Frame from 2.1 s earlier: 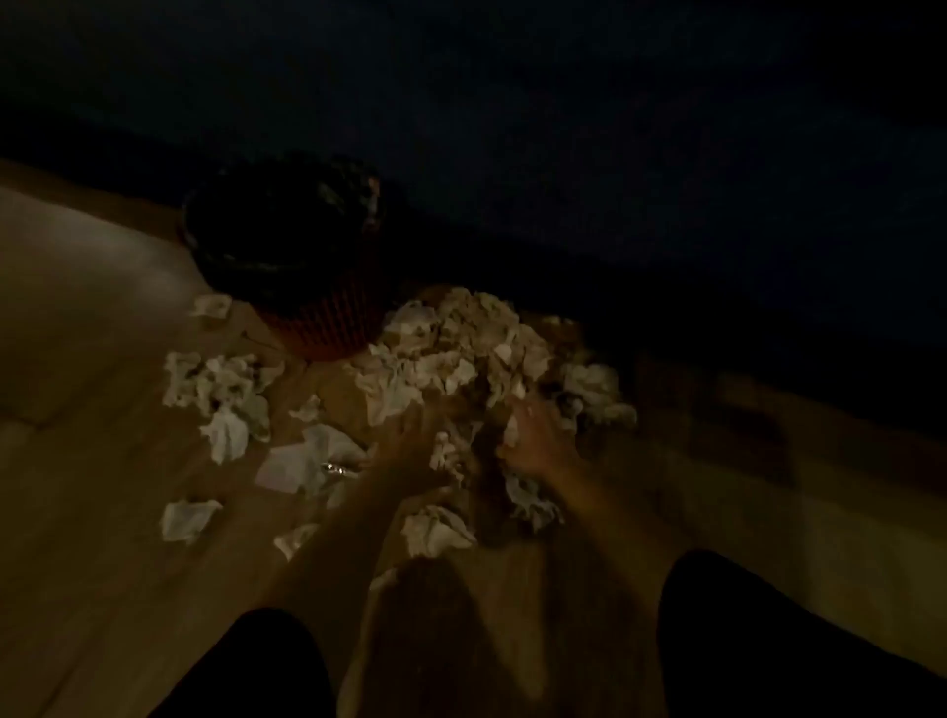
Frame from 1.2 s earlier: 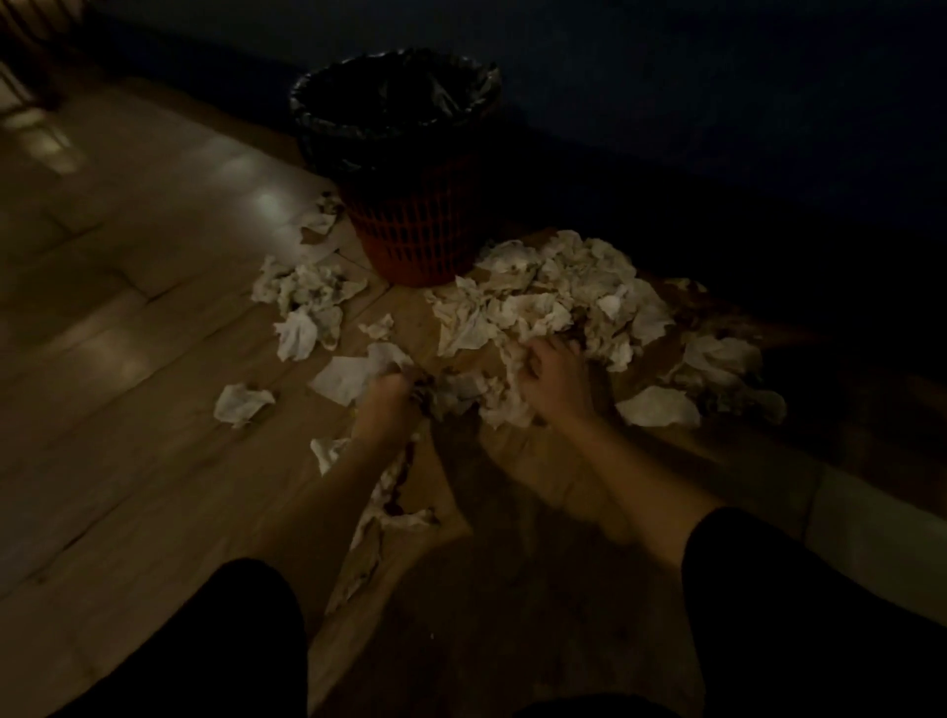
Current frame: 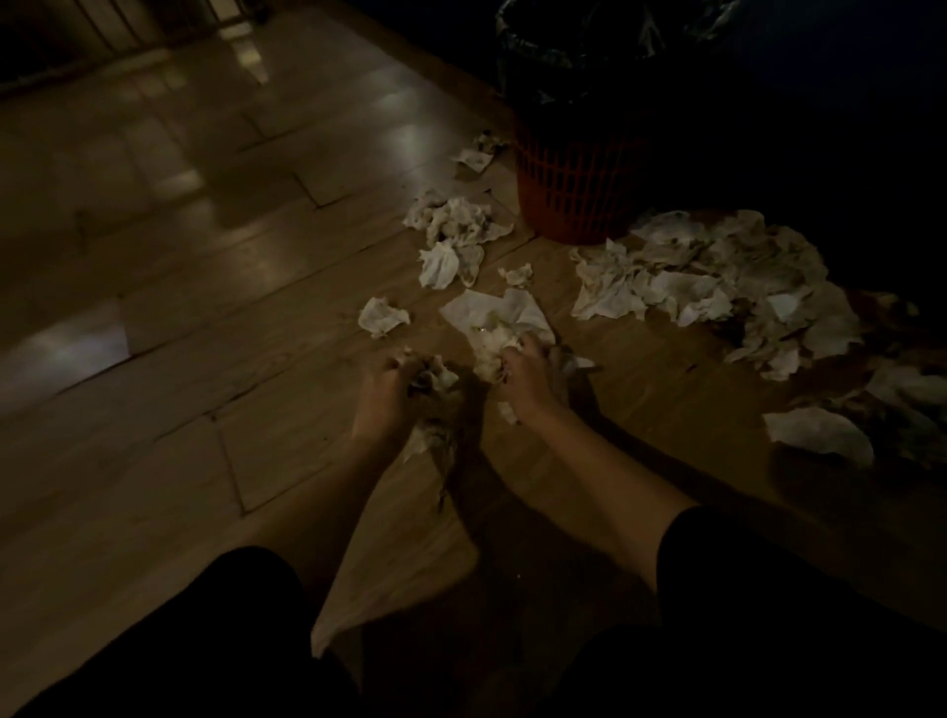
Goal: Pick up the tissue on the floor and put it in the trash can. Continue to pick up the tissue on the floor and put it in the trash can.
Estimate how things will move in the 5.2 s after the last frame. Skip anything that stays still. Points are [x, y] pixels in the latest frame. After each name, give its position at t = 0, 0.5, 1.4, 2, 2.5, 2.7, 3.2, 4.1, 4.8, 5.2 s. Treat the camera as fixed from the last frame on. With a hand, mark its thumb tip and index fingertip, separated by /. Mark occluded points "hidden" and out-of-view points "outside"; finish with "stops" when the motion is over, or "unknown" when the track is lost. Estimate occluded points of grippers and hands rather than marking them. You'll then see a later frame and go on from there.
crumpled tissue wad: [431, 392] [448, 421] outside hidden hidden hidden hidden hidden hidden hidden
crumpled tissue bunch: [506, 355] [506, 390] [603, 27] hidden hidden hidden hidden hidden hidden hidden
shiny foil wrapper: [516, 347] [510, 347] outside hidden hidden hidden hidden hidden hidden hidden
large bunch of crumpled tissues: [784, 314] [784, 314] [784, 314] [791, 313] [796, 312] [804, 332] [808, 353] [813, 362] outside [622, 8]
left hand: [420, 398]/[427, 370] [435, 437]/[449, 409] outside [599, 12]/outside [739, 321]/[757, 280] [780, 360]/[787, 307] [768, 369]/[761, 369] [794, 333]/[792, 332] outside [604, 35]/[614, 15]
right hand: [506, 382]/[501, 366] [523, 409]/[510, 392] [637, 19]/[605, 2] [656, 23]/[647, 21] [767, 381]/[783, 368] [770, 471]/[770, 440] [885, 445]/[896, 409] [877, 408]/[875, 375] [797, 7]/outside [676, 30]/[659, 43]

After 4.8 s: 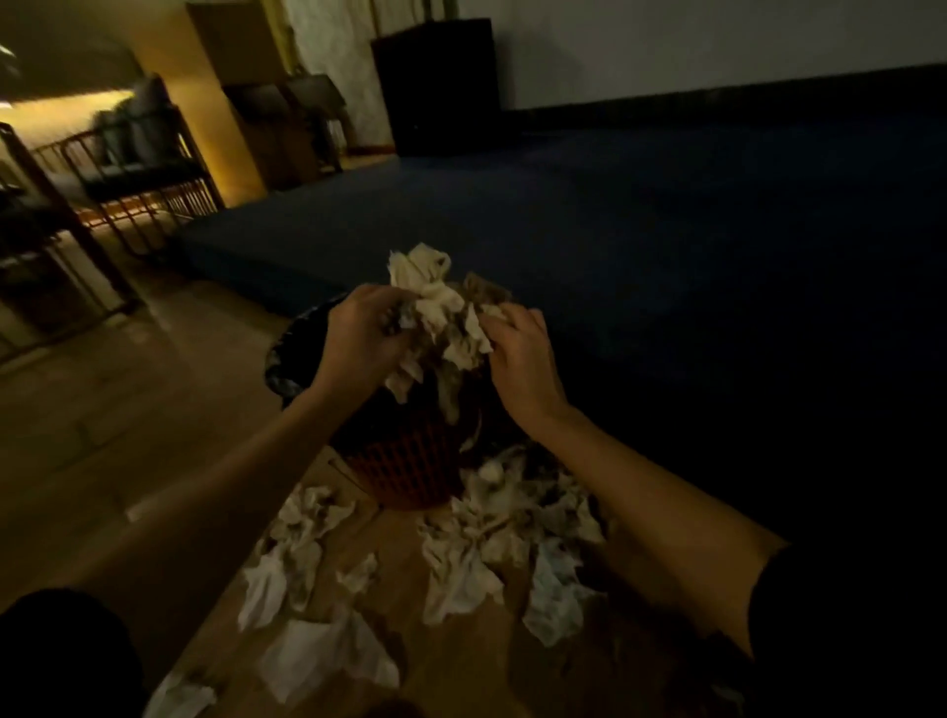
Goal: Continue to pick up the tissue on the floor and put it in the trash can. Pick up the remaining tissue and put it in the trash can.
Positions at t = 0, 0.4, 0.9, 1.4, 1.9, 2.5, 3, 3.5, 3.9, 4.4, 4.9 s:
large bunch of crumpled tissues: [440, 318] [366, 331] hidden hidden hidden hidden hidden hidden hidden hidden hidden
flat white tissue sheet: [326, 654] [326, 654] [326, 654] [326, 654] [326, 654] [326, 654] [326, 654] [326, 654] [326, 654] [322, 649] [341, 635]
handful of crumpled tissues: [462, 563] [462, 563] [462, 563] [462, 563] [462, 563] [462, 563] [462, 563] [462, 563] [462, 563] [462, 563] [457, 535]
left hand: [412, 329]/[413, 301] [358, 363]/[366, 342] [525, 442]/[535, 429] [630, 513]/[626, 469] [601, 530]/[603, 537] [558, 618]/[554, 569] [501, 619]/[490, 569] [444, 624]/[452, 618] [342, 635]/[349, 621] outside/[244, 676] [327, 671]/[327, 650]
right hand: [498, 336]/[478, 320] [422, 346]/[412, 356] [560, 465]/[547, 461] [700, 543]/[721, 501] [702, 558]/[700, 542] [712, 698]/[710, 661] [605, 650]/[606, 636] outside outside outside [436, 576]/[433, 558]

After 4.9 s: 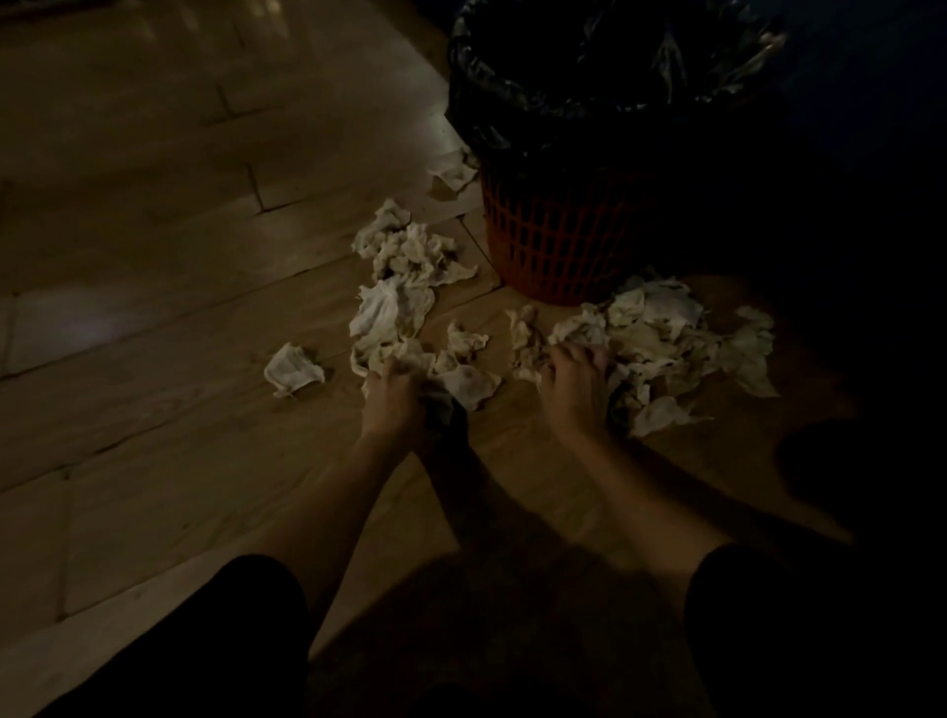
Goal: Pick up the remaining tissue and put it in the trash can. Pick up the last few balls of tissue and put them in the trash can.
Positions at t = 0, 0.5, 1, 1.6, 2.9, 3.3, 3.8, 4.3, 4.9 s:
flat white tissue sheet: [432, 378] [375, 322] [450, 327] [339, 334] [559, 72] hidden hidden hidden hidden
small white tissue ball: [293, 370] [293, 370] [293, 370] [298, 343] hidden hidden hidden hidden hidden
handful of crumpled tissues: [580, 340] [555, 334] [547, 331] [452, 353] [610, 93] hidden hidden hidden hidden
crumpled white tissue clump: [656, 308] [656, 308] [656, 308] [656, 308] [656, 308] [656, 308] [656, 308] [655, 299] [619, 322]
ragged tissue scraps: [661, 416] [661, 416] [661, 416] [661, 416] [661, 416] [661, 416] [686, 366] [713, 352] [694, 336]
left hand: [423, 400]/[425, 384] [367, 335]/[366, 331] [457, 351]/[468, 331] [310, 354]/[307, 345] [554, 60]/[572, 65] [538, 80]/[556, 58] [633, 359]/[655, 324] [672, 343]/[677, 327] [603, 343]/[613, 346]
right hand: [548, 368]/[549, 351] [567, 341]/[561, 318] [512, 352]/[501, 334] [404, 384]/[394, 367] [633, 76]/[610, 62] [694, 58]/[664, 39] [634, 410]/[634, 378] [694, 371]/[689, 364] [689, 348]/[678, 357]

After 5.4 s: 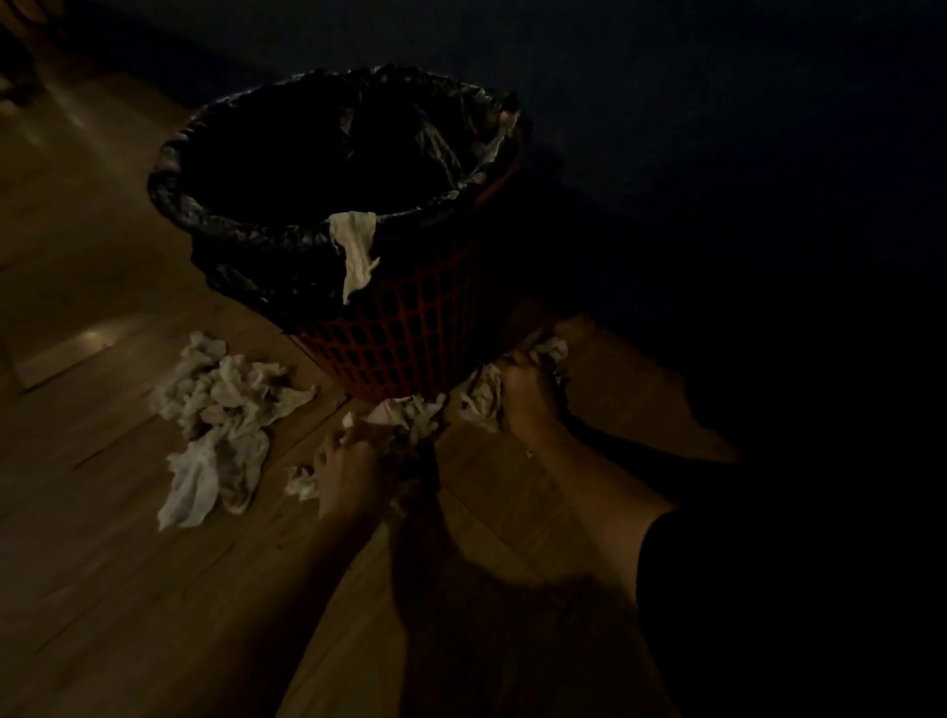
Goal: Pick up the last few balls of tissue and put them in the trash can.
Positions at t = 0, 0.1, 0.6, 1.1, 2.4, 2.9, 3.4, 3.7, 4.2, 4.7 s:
crumpled white tissue clump: [397, 422] [393, 427] [394, 460] [348, 430] hidden hidden hidden hidden hidden hidden
ragged tissue scraps: [503, 385] [502, 391] [472, 447] [505, 350] hidden hidden hidden hidden hidden hidden
cluster of crumpled tissues: [222, 426] [222, 426] [222, 426] [222, 426] [222, 426] [222, 426] [220, 416] [214, 422] [256, 458] [349, 464]
left hand: [393, 465]/[398, 437] [400, 474]/[399, 450] [379, 487]/[385, 489] [307, 459]/[325, 455] [418, 466]/[417, 429] [392, 473]/[406, 451] [237, 460]/[196, 419] [228, 482]/[237, 472] [191, 517]/[210, 499] [238, 524]/[226, 513]
right hand: [497, 387]/[499, 381] [500, 388]/[497, 388] [487, 427]/[472, 430] [526, 318]/[499, 308] [525, 421]/[520, 407] [475, 455]/[460, 450] [267, 386]/[250, 383] [218, 411]/[197, 389] [285, 448]/[278, 438] [397, 477]/[372, 425]

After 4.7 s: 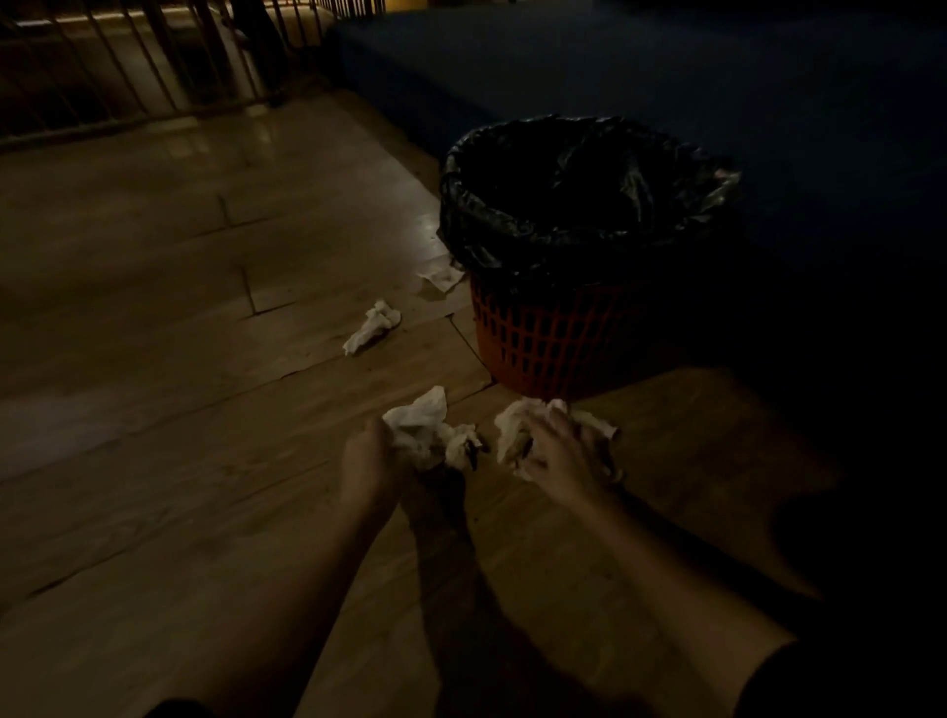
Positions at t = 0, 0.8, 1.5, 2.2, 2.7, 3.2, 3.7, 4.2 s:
cluster of crumpled tissues: [491, 434] [504, 382] [558, 162] hidden hidden hidden hidden hidden
twisted white tissue piece: [371, 326] [371, 326] [371, 326] [371, 326] [372, 317] [372, 308] [366, 138] hidden
small folded tissue: [442, 277] [442, 277] [442, 277] [432, 266] [426, 260] [402, 295] [356, 122] hidden
left hand: [404, 452]/[399, 440] [438, 365]/[452, 372] [531, 155]/[556, 136] [368, 299]/[392, 264] unknown
right hand: [529, 458]/[519, 407] [557, 389]/[512, 364] [595, 174]/[582, 150] [372, 214]/[364, 194] [434, 276]/[440, 248] [409, 298]/[413, 298] [377, 148]/[375, 141] [583, 190]/[586, 189]

